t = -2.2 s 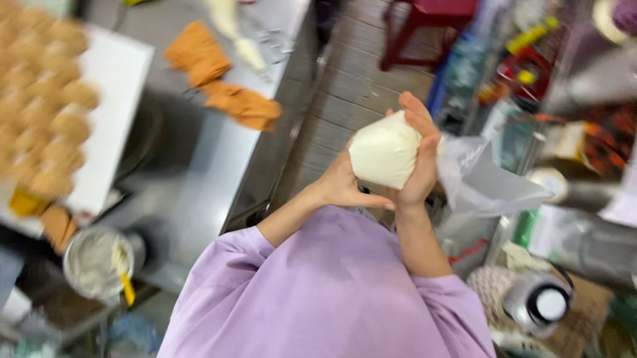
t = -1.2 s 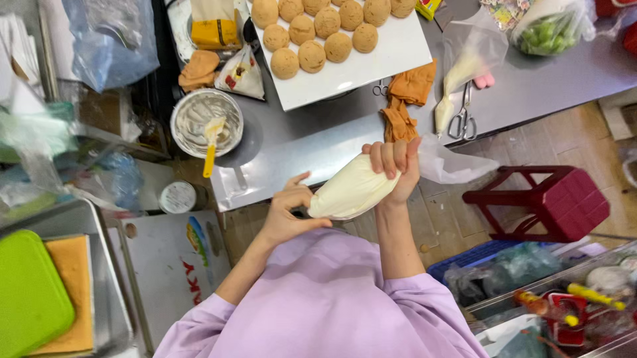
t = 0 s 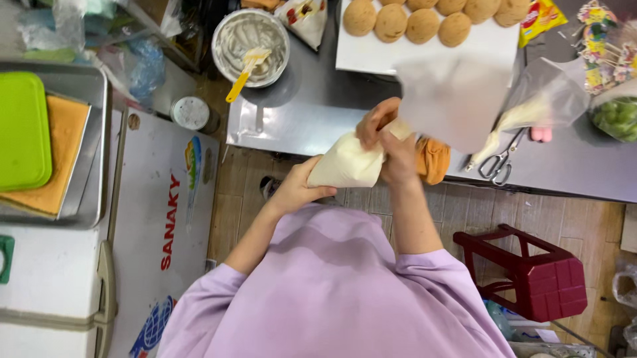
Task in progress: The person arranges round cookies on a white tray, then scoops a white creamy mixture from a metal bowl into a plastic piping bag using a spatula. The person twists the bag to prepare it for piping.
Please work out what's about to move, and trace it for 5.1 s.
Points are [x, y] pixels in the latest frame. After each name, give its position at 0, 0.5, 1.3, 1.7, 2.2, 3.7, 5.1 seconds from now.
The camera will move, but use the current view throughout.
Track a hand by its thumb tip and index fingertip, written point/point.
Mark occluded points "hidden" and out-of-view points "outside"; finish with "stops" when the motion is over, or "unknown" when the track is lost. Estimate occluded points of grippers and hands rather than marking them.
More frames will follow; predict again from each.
large cream-filled plastic piping bag: [355, 161] [337, 155] [330, 174] [335, 188] [344, 200] [390, 148] [299, 138]
left hand: [335, 192]/[335, 162] [342, 182]/[337, 131] [336, 192]/[341, 151] [338, 210]/[357, 176] [351, 182]/[351, 179] [404, 236]/[408, 221] [316, 213]/[314, 196]
right hand: [394, 128]/[380, 126] [338, 155]/[333, 144] [340, 171]/[333, 167] [335, 184]/[326, 170] [314, 177]/[307, 161] [442, 136]/[420, 147] [332, 115]/[321, 128]

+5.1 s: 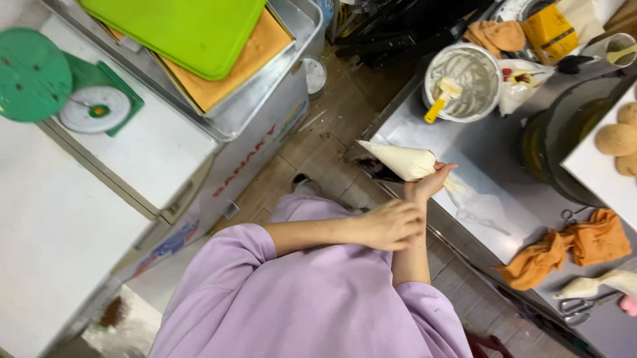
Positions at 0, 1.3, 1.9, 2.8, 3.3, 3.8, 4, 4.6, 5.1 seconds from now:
large cream-filled plastic piping bag: [410, 162] [449, 194] [499, 233] [470, 199] [487, 194] [485, 202] [482, 197] [481, 196] [492, 223]
left hand: [409, 246]/[418, 231] [428, 212]/[444, 182] [476, 190]/[480, 185] [458, 221]/[475, 201] [478, 217]/[495, 201] [471, 222]/[486, 210] [461, 220]/[480, 207] [465, 220]/[487, 203] [462, 207]/[458, 200]
right hand: [457, 168]/[437, 169] [503, 195]/[478, 198] [542, 269]/[518, 265] [493, 213]/[483, 196] [513, 208]/[505, 182] [522, 220]/[513, 191] [525, 216]/[511, 188] [523, 213]/[507, 184] [552, 249]/[524, 245]

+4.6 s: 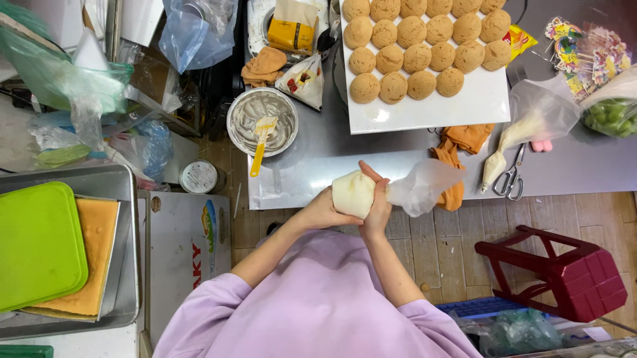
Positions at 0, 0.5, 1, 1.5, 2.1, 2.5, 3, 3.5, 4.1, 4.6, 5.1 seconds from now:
large cream-filled plastic piping bag: [354, 194] [384, 200] [377, 202] [374, 201] [377, 198] [379, 198] [273, 206] [244, 226] [240, 225] [289, 210] [302, 226]
left hand: [360, 224]/[364, 193] [349, 217]/[342, 214] [349, 228]/[352, 187] [349, 224]/[357, 202] [328, 197]/[324, 191] [313, 184]/[307, 188] [296, 243]/[286, 199] [256, 268]/[254, 241] [212, 237]/[253, 201] [224, 222]/[225, 202] [232, 209]/[240, 207]
right hand: [388, 179]/[364, 165] [443, 170]/[424, 188] [433, 169]/[413, 183] [414, 172]/[403, 193] [422, 177]/[406, 194] [470, 185]/[438, 207] [297, 191]/[274, 157] [283, 202]/[242, 182] [293, 166]/[277, 193] [384, 186]/[355, 210] [401, 243]/[360, 252]

